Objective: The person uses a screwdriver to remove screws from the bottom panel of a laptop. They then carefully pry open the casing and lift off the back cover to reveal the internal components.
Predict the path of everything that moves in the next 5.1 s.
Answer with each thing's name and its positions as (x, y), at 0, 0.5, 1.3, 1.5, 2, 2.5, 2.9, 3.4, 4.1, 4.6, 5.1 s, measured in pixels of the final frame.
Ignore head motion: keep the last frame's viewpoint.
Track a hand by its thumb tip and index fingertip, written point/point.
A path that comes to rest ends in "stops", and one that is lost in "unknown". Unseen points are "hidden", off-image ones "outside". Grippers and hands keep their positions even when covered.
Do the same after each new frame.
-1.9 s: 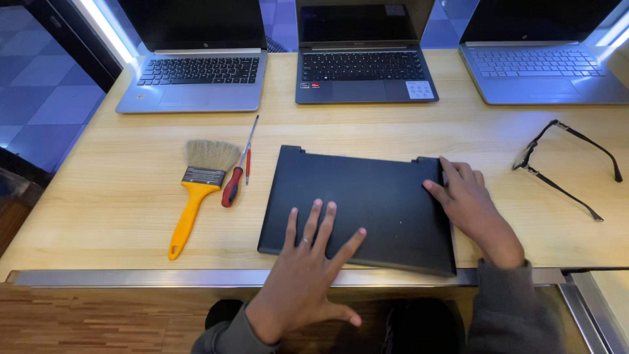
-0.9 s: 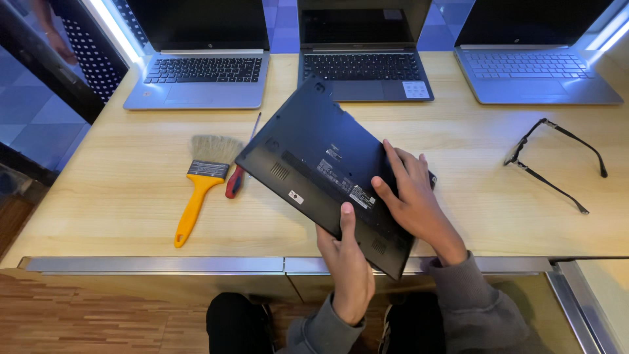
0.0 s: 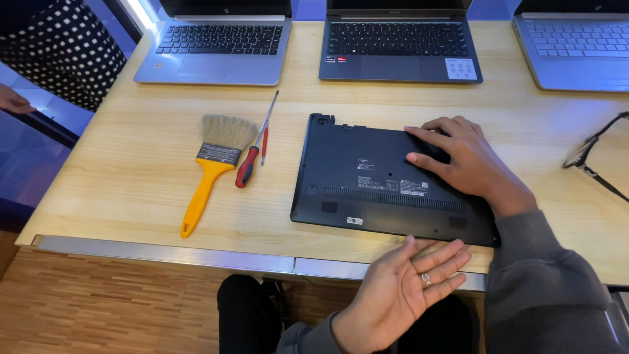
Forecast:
small thin red screwdriver: (264, 143) (265, 134) (314, 135) (279, 161) (280, 181) (282, 189) hidden hidden (291, 209) stops
left hand: (410, 234)/(443, 247) (269, 146)/(257, 142) (306, 134)/(306, 137) (285, 158)/(284, 162) (284, 183)/(276, 183) (267, 183)/(272, 186) (261, 209)/(287, 214) (295, 203)/(286, 209) (259, 200)/(286, 207) (281, 203)/(286, 202) (263, 200)/(288, 205)
right hand: (413, 158)/(406, 129) (409, 155)/(402, 124) (421, 147)/(415, 126) (420, 146)/(414, 127) (421, 145)/(417, 128) (420, 145)/(416, 128) (418, 145)/(416, 127) (417, 146)/(414, 126) (418, 147)/(415, 128) (417, 146)/(414, 128) (402, 158)/(396, 131)

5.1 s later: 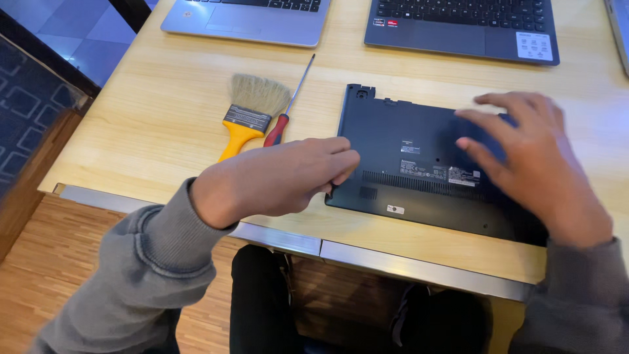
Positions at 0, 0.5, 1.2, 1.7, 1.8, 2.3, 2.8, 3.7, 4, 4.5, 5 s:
small thin red screwdriver: (331, 188) hidden hidden (333, 163) (339, 198) (347, 230) (345, 233) (361, 214) (357, 218) (338, 173) (311, 151)
left hand: (299, 177)/(328, 186) (311, 187)/(337, 191) (301, 181)/(332, 182) (328, 198)/(308, 173) (325, 204)/(330, 194) (335, 203)/(328, 206) (334, 202)/(331, 208) (340, 196)/(334, 201) (329, 198)/(334, 200) (319, 181)/(314, 183) (310, 164)/(286, 166)
right hand: (462, 146)/(461, 113) (342, 212)/(351, 187) (339, 211)/(333, 172) (341, 210)/(328, 174) (347, 209)/(332, 175) (343, 213)/(327, 175) (345, 210)/(329, 175) (346, 206)/(329, 174) (346, 206)/(330, 172) (347, 209)/(332, 173) (351, 209)/(330, 171)

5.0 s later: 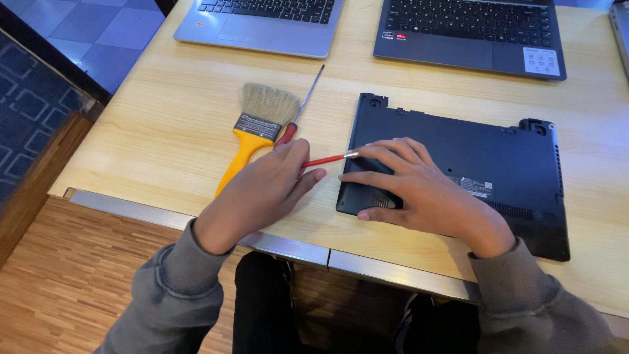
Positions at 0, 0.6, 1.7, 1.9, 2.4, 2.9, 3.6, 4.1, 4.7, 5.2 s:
small thin red screwdriver: (323, 160) (382, 200) hidden hidden hidden hidden (426, 194) (437, 192) (442, 205) (437, 201)
left hand: (321, 173)/(297, 174) (381, 202)/(370, 202) (381, 201)/(408, 210) (394, 205)/(410, 217) (397, 203)/(409, 212) (403, 207)/(448, 202) (454, 216)/(421, 207) (449, 201)/(411, 196) (434, 203)/(456, 204) (438, 219)/(404, 201)
right hand: (361, 218)/(341, 180) (515, 178)/(503, 148) (504, 175)/(494, 145) (504, 176)/(494, 145) (505, 177)/(495, 145) (491, 177)/(488, 153) (446, 218)/(431, 183) stops

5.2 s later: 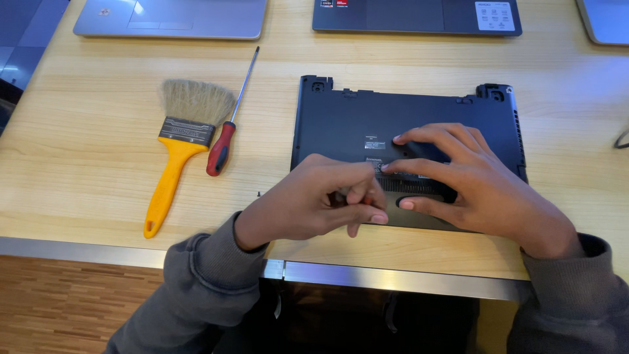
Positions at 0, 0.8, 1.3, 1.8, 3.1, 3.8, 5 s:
small thin red screwdriver: (381, 201) (370, 194) (371, 197) (372, 200) (358, 188) (363, 195) (378, 208)
left hand: (385, 221)/(344, 206) (382, 211)/(366, 210) (383, 202)/(367, 210) (383, 219)/(366, 196) (388, 209)/(360, 198) (391, 219)/(378, 202) (385, 222)/(372, 218)

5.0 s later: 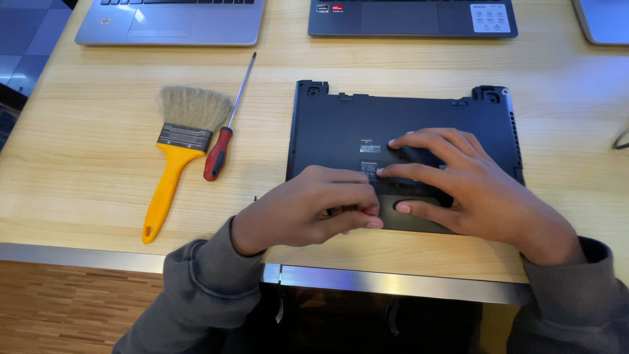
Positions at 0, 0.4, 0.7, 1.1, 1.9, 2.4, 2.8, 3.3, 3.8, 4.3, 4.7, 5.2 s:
small thin red screwdriver: (371, 210) (343, 201) (340, 197) (340, 199) (340, 192) (315, 195) (305, 231) (342, 236) (340, 230) (278, 210) (307, 221) (252, 194)
left hand: (377, 225)/(365, 220) (382, 210)/(335, 221) (375, 199)/(328, 211) (372, 199)/(334, 216) (365, 177)/(322, 199) (347, 181)/(368, 179) (332, 220)/(329, 232) (332, 248)/(333, 245) (331, 244)/(327, 253) (273, 221)/(265, 236) (314, 227)/(310, 202) (261, 193)/(259, 187)
right hand: (404, 210)/(381, 174) (404, 210)/(381, 175) (403, 211)/(380, 176) (381, 221)/(380, 172) (380, 220)/(379, 169) (382, 218)/(380, 171) stops

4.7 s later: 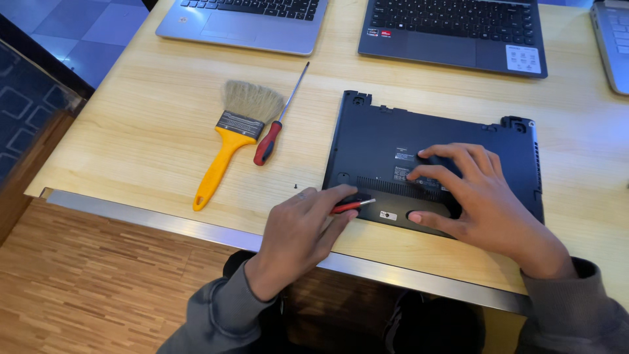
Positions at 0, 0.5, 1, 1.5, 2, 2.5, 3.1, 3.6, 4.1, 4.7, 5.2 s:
black laptop: (432, 173) (432, 173) (432, 173) (432, 173) (444, 192) (459, 221) (452, 213) stops
small thin red screwdriver: (347, 206) (300, 178) (283, 179) (289, 154) (331, 71) (332, 146) (328, 140) (338, 105) (349, 104) (362, 102) (343, 97)
left hand: (352, 212)/(352, 190) (307, 178)/(306, 173) (289, 182)/(290, 180) (275, 156)/(274, 168) (333, 77)/(326, 79) (326, 152)/(332, 147) (324, 145)/(325, 144) (329, 107)/(334, 104) (326, 122)/(364, 102) (365, 109)/(361, 106) (367, 96)/(341, 107)
right hand: (413, 219)/(411, 180) (414, 218)/(410, 181) (415, 216)/(410, 178) (451, 189)/(446, 164) (473, 199)/(455, 155) (497, 234)/(484, 181) (497, 235)/(484, 183) (486, 233)/(476, 178) (485, 228)/(471, 176) (474, 222)/(462, 179) (474, 220)/(461, 177)

